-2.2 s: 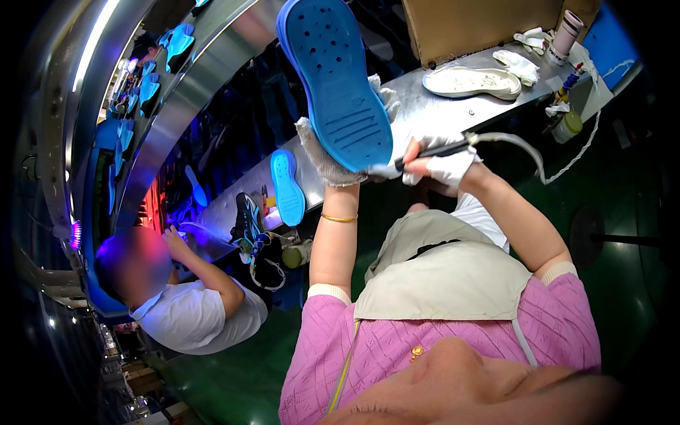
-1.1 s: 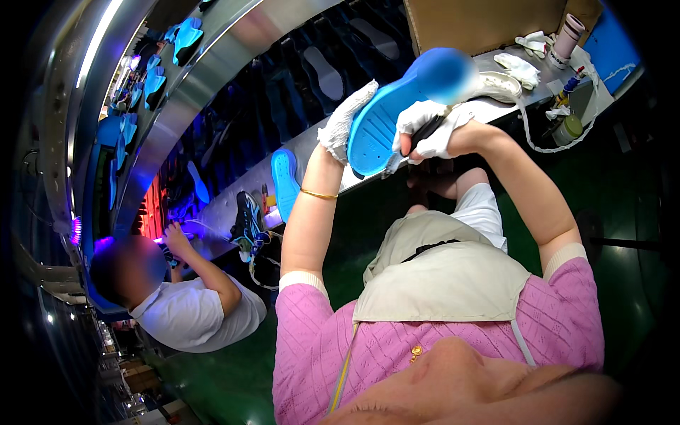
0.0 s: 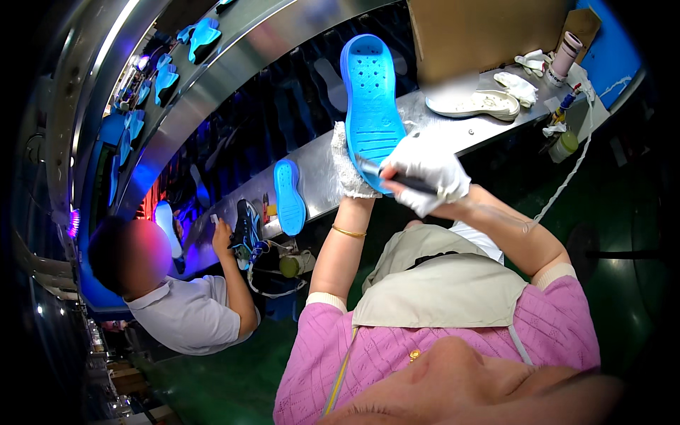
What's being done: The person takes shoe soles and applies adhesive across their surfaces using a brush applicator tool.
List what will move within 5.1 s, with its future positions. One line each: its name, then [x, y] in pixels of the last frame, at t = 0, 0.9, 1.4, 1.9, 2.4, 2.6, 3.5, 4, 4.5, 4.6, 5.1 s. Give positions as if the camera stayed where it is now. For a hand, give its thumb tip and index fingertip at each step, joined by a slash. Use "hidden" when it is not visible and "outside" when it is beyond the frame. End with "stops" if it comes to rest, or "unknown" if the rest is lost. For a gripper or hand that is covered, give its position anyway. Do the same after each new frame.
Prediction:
black adhesive brush with hose: [406, 181] [439, 141] [474, 120] [458, 135] [448, 137] [447, 151] [416, 145] [403, 196] [435, 201] [426, 211] [421, 191]
blue shoe sole: [373, 112] [372, 129] [306, 47] outside outside outside outside hidden hidden hidden hidden
blue shoe sole: [203, 37] [203, 37] [203, 37] [196, 35] [215, 78] [334, 193] [402, 192] [381, 192] [390, 196] [386, 189] [326, 152]
left hand: [334, 130]/[370, 111] [328, 136]/[371, 126] [249, 45]/[316, 23] [218, 43]/[208, 40] [110, 122]/[132, 116] [236, 101]/[257, 147] [338, 161]/[376, 139] [320, 163]/[370, 143] [346, 187]/[394, 172] [343, 183]/[390, 170] [290, 175]/[337, 121]
right hand: [391, 186]/[393, 177] [413, 152]/[413, 142] [451, 129]/[453, 120] [439, 144]/[442, 134] [428, 144]/[428, 136] [427, 156]/[429, 148] [395, 150]/[401, 141] [391, 199]/[390, 189] [418, 210]/[425, 201] [413, 213]/[417, 205] [400, 206]/[401, 196]

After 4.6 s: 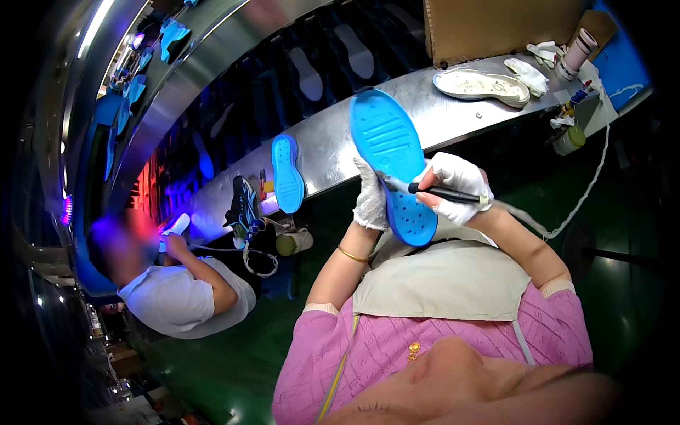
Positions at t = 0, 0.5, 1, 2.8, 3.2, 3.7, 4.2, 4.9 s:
black adhesive brush with hose: [438, 192] [435, 171] [435, 159] [452, 114] [441, 137] [430, 168] [430, 166] [441, 153]
blue shoe sole: [394, 167] [334, 125] [336, 104] [401, 148] [403, 145] [375, 131] [373, 102] [362, 80]
left hand: [351, 158]/[398, 148] [296, 148]/[348, 94] [291, 144]/[358, 83] [369, 128]/[407, 114] [365, 126]/[398, 114] [338, 116]/[375, 100] [336, 126]/[378, 103] [318, 109]/[372, 75]
right hand: [424, 194]/[429, 185] [412, 185]/[414, 175] [418, 180]/[418, 169] [427, 115]/[434, 107] [421, 145]/[422, 133] [413, 178]/[413, 166] [412, 170]/[414, 162] [417, 167]/[416, 160]

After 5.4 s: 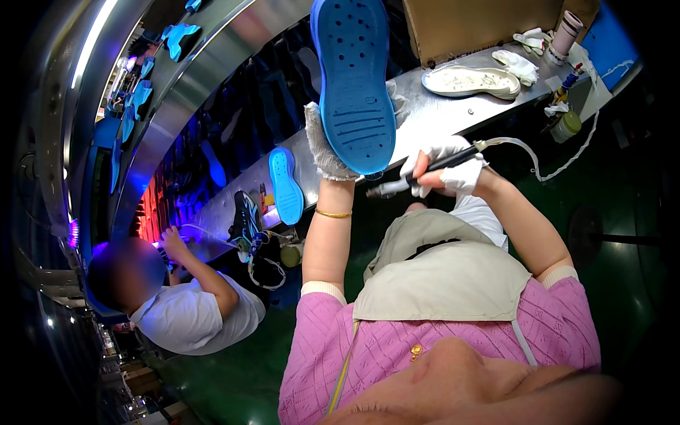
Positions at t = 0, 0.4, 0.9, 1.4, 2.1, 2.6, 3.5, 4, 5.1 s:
black adhesive brush with hose: [438, 166] [423, 153] [427, 135] [446, 123] [412, 168] [430, 127] [440, 143] [433, 121] [467, 116]
blue shoe sole: [354, 85] [380, 81] [411, 102] [407, 103] [365, 97] [376, 110] [368, 121] [341, 125] outside
left hand: [307, 108]/[359, 83] [329, 83]/[367, 81] [370, 81]/[395, 95] [361, 82]/[396, 98] [329, 112]/[369, 99] [336, 121]/[377, 105] [329, 125]/[368, 111] [319, 132]/[348, 113] outside
right hand: [417, 183]/[415, 174] [413, 167]/[407, 159] [417, 156]/[412, 149] [441, 148]/[433, 139] [390, 184]/[393, 176] [404, 138]/[405, 134] [433, 148]/[419, 147] [413, 140]/[410, 127] [482, 120]/[475, 104]

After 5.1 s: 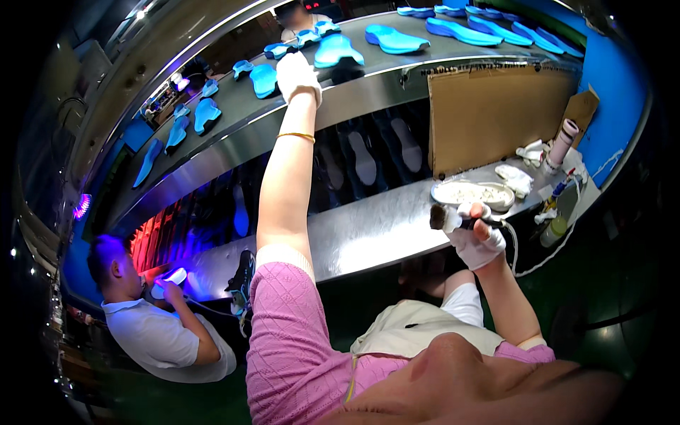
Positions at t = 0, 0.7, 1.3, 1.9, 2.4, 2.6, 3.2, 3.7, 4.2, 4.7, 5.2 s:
black adhesive brush with hose: [470, 222] [457, 231] [471, 239] [420, 248] [411, 261] [414, 276] [423, 266] [424, 286] [422, 266] [418, 259] [414, 254]
blue shoe sole: [263, 80] [248, 103] [382, 282] [404, 262] [386, 268] [382, 275] [381, 256] [384, 263] [345, 228] [342, 207] [382, 206]
left hand: [313, 54]/[310, 50] [201, 113]/[211, 98] [334, 234]/[387, 228] [357, 236]/[396, 223] [341, 235]/[389, 223] [339, 241]/[388, 233] [337, 243]/[385, 227] [353, 260]/[397, 256] [316, 237]/[367, 204] [311, 234]/[364, 192] [365, 194]/[389, 199]
right hand: [480, 225]/[477, 214] [444, 234]/[447, 227] [453, 241]/[459, 228] [403, 246]/[408, 236] [399, 266]/[400, 259] [401, 282]/[404, 274] [407, 274]/[409, 267] [412, 287]/[415, 282] [401, 275]/[402, 267] [402, 270]/[402, 260] [403, 268]/[401, 263]

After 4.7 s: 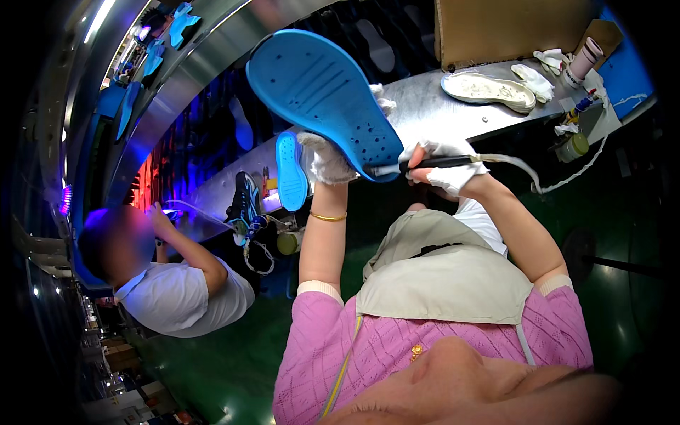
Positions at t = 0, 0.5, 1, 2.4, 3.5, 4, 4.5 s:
black adhesive brush with hose: [433, 163] [427, 156] [434, 125] [438, 174] [440, 163] [438, 153] [436, 167]
blue shoe sole: [327, 104] [381, 98] [381, 104] [402, 152] [385, 103] [357, 95] [367, 84]
left hand: [292, 145]/[356, 83] [357, 85]/[390, 91] [374, 75]/[389, 88] [355, 124]/[393, 114] [338, 126]/[387, 103] [320, 122]/[365, 84] [318, 102]/[373, 73]
right hand: [414, 176]/[414, 165] [415, 174]/[412, 168] [422, 145]/[419, 140] [422, 175]/[426, 166] [420, 165]/[422, 160] [414, 164]/[412, 157] [417, 181]/[417, 173]

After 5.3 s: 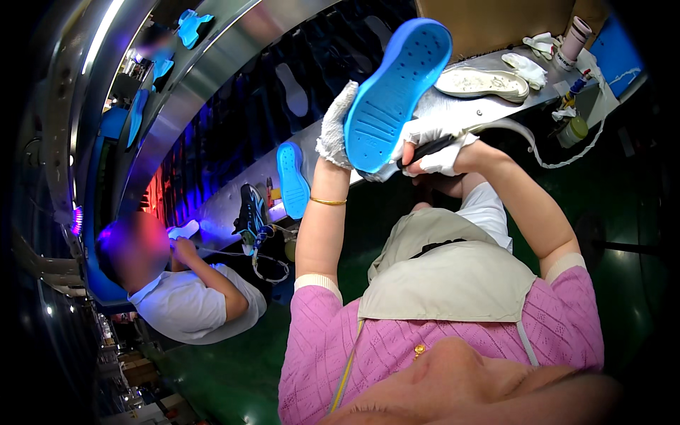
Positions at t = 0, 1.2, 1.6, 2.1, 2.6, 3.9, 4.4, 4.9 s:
black adhesive brush with hose: [423, 151] [427, 158] [416, 150] [434, 93] [453, 110] [459, 114] [473, 128] [431, 129]
blue shoe sole: [393, 96] [371, 97] [372, 106] [383, 118] [331, 62] outside stops
blue shoe sole: [192, 27] [192, 27] [192, 27] [192, 27] [192, 27] [212, 93] [369, 198] [391, 185]
left hand: [346, 87]/[375, 91] [329, 109]/[372, 94] [342, 121]/[370, 105] [339, 125]/[384, 107] [289, 75]/[354, 57] [111, 118]/[133, 89] [320, 157]/[378, 137] [331, 156]/[377, 127]
right hand: [416, 175]/[411, 165] [402, 170]/[402, 165] [392, 160]/[391, 150] [413, 109]/[413, 103] [419, 121]/[422, 109] [439, 120]/[443, 112] [452, 133]/[458, 123] [407, 136]/[412, 126]

